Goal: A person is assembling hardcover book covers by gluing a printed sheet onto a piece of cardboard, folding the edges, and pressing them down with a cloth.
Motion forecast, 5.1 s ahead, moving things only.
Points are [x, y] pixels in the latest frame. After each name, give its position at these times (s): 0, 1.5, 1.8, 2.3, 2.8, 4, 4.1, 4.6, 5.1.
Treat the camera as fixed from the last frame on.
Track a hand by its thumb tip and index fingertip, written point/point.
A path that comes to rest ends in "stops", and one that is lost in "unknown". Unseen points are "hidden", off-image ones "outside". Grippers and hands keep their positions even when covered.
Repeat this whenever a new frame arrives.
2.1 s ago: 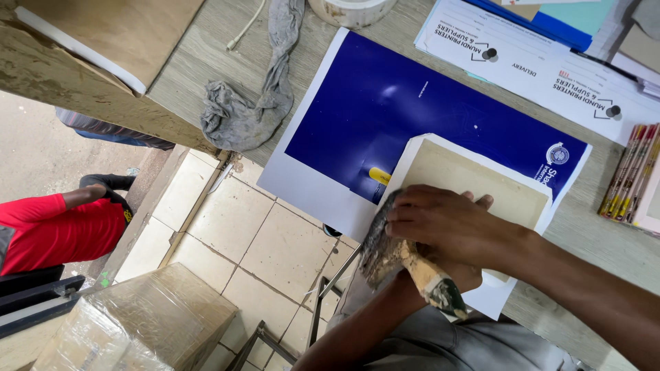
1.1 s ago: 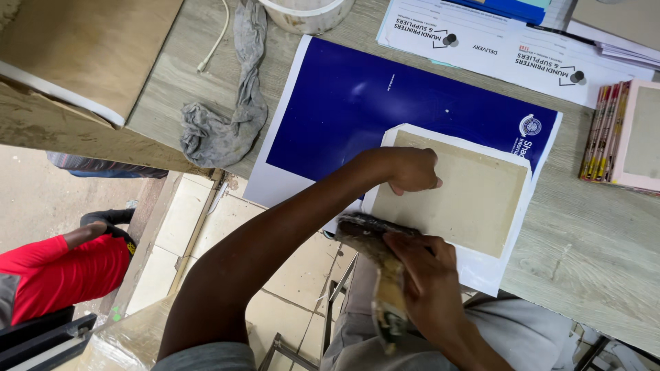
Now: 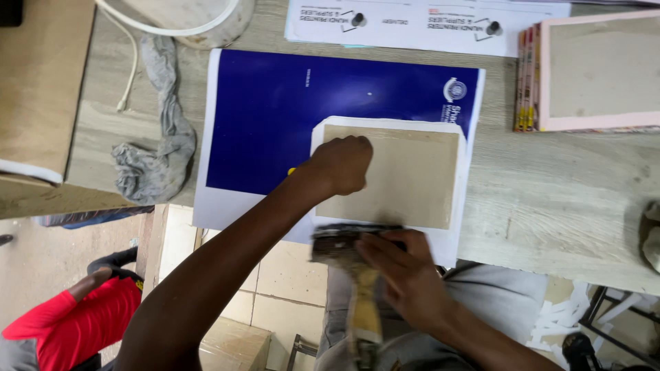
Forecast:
wide glue brush with wooden handle: [361, 276] [424, 265] [243, 48] outside outside outside stops
left hand: [349, 176]/[354, 165] [427, 254]/[394, 253] [146, 52]/[144, 48] outside outside [412, 248]/[412, 204] [408, 241]/[409, 203] [402, 237]/[406, 202] [413, 242]/[408, 203]
right hand: [398, 274]/[361, 244] [449, 285]/[432, 253] [645, 221]/[643, 178] [512, 248]/[503, 245] [496, 252]/[487, 246] [474, 233]/[464, 220] [476, 241]/[465, 223] [476, 247]/[463, 232] [482, 195]/[474, 177]

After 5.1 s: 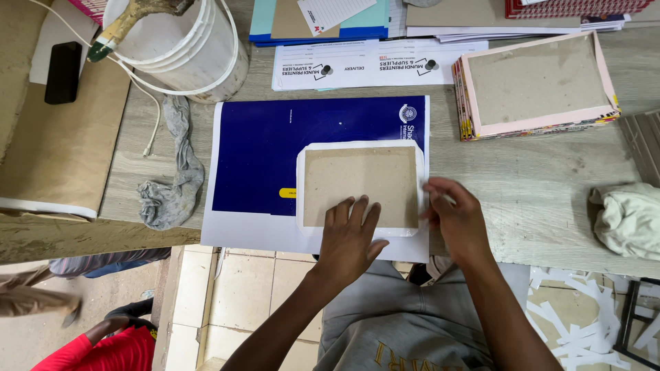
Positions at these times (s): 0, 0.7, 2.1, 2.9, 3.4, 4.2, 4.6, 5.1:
cardboard cover with printed paper edges: [361, 188] [361, 191] [347, 182] [547, 180] [524, 241] [527, 222] [539, 226] [546, 210]
stack of cardboard covers with white paper edges: hidden hidden hidden [348, 180] [314, 131] stops
crumpled off-white cloth: [628, 220] [628, 220] [628, 220] [628, 220] [628, 220] [628, 220] [653, 204] [567, 200]
left hand: [385, 240]/[377, 207] [389, 238]/[382, 203] [380, 234]/[376, 205] [380, 234]/[379, 204] [383, 178]/[384, 147] [497, 192]/[500, 164] [539, 224]/[564, 197] [546, 214]/[553, 202]
right hand: [436, 194]/[429, 181] [417, 146]/[410, 146] [387, 149]/[387, 138] [645, 192]/[639, 181] [593, 230]/[592, 220] [558, 223]/[566, 203] [616, 231]/[656, 213] [581, 224]/[576, 226]

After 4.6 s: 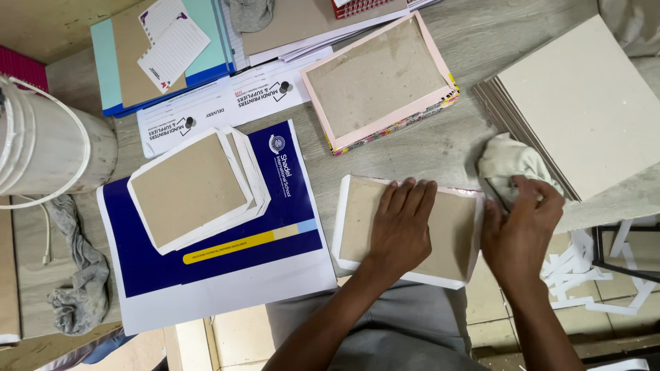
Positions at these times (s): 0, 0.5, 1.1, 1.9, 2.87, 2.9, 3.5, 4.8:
cardboard cover with printed paper edges: [408, 230] [405, 223] [409, 224] [409, 229] [407, 231] [407, 232] [403, 256] [383, 246]
crumpled off-white cloth: [513, 168] [444, 178] [456, 152] [380, 156] [447, 164] [457, 168] [462, 165] [462, 165]
left hand: [422, 217]/[435, 185] [417, 212]/[421, 198] [423, 210]/[416, 179] [427, 217]/[389, 195] [414, 206]/[377, 198] [415, 207]/[377, 199] [412, 233]/[396, 211] [361, 230]/[377, 197]
right hand: [492, 202]/[517, 176] [463, 203]/[460, 206] [475, 181]/[474, 181] [402, 186]/[395, 193] [476, 203]/[470, 202] [486, 206]/[481, 204] [468, 189]/[470, 178] [408, 200]/[398, 166]

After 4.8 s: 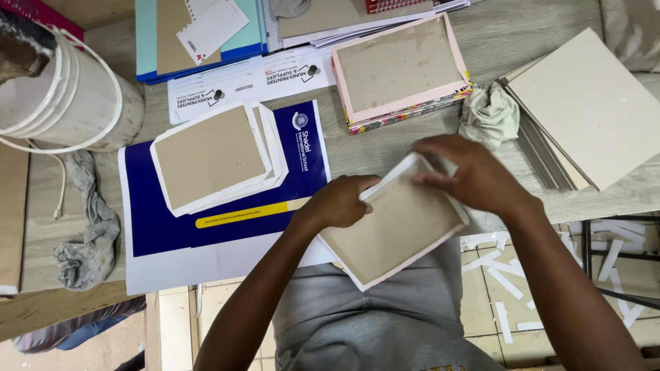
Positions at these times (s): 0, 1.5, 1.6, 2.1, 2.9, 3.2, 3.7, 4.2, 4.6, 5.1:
cardboard cover with printed paper edges: [392, 222] [412, 210] [410, 206] [412, 205] [411, 205] [408, 209] [411, 221] [408, 214] stops
crumpled off-white cloth: [489, 115] [445, 113] [442, 123] [460, 144] [457, 130] [460, 133] [440, 145] [383, 129] [452, 152] [437, 148]
left hand: [373, 206]/[389, 178] [419, 196]/[430, 183] [419, 192]/[428, 183] [412, 192]/[422, 179] [408, 191]/[416, 179] [412, 196]/[416, 165] [424, 207]/[408, 168] [411, 197]/[396, 191] [400, 188]/[391, 181] [396, 186]/[391, 179]
right hand: [420, 179]/[414, 147] [423, 172]/[420, 171] [435, 180]/[430, 181] [453, 202]/[449, 201] [451, 174]/[447, 174] [452, 180]/[446, 175] [439, 190]/[435, 185] [387, 169]/[388, 176] [449, 195]/[455, 200] [432, 187]/[434, 193]

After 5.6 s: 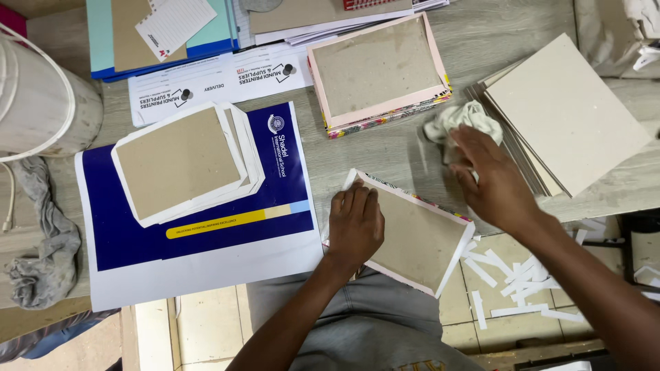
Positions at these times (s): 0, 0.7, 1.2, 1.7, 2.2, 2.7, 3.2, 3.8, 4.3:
cardboard cover with printed paper edges: [399, 233] [409, 235] [411, 277] [440, 275] [435, 281] [420, 233] [399, 268] [349, 284] [369, 240]
left hand: [376, 203]/[376, 192] [363, 205]/[343, 174] [389, 224]/[387, 225] [396, 224]/[397, 230] [420, 234]/[430, 237] [365, 243]/[381, 232] [387, 244]/[390, 242] [372, 227]/[376, 231] [330, 183]/[311, 217]
right hand: [458, 165]/[455, 133] [396, 198]/[390, 205] [404, 230]/[399, 240] [410, 232]/[412, 248] [427, 239]/[440, 259] [486, 189]/[483, 197] [382, 250]/[372, 236] [403, 228]/[367, 218] [472, 185]/[427, 202]

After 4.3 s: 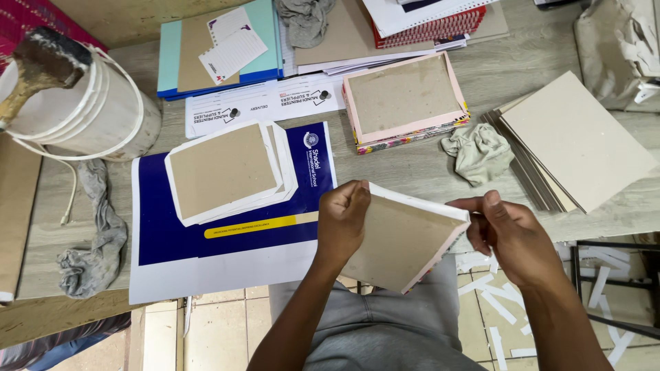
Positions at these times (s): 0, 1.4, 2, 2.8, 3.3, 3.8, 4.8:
cardboard cover with printed paper edges: [397, 237] [412, 228] [413, 227] [411, 233] [413, 229] [410, 234] [408, 271]
crumpled off-white cloth: [477, 153] [477, 153] [439, 184] [393, 165] [479, 157] [501, 145] [501, 146]
left hand: [365, 184]/[347, 212] [407, 198]/[417, 170] [403, 197]/[408, 186] [403, 199]/[410, 200] [399, 200]/[407, 199] [393, 208]/[405, 204] [426, 266]/[420, 270]
right hand: [492, 190]/[449, 209] [425, 198]/[436, 183] [454, 206]/[442, 204] [399, 184]/[395, 184] [491, 198]/[497, 166] [496, 204]/[577, 186] [460, 265]/[452, 256]

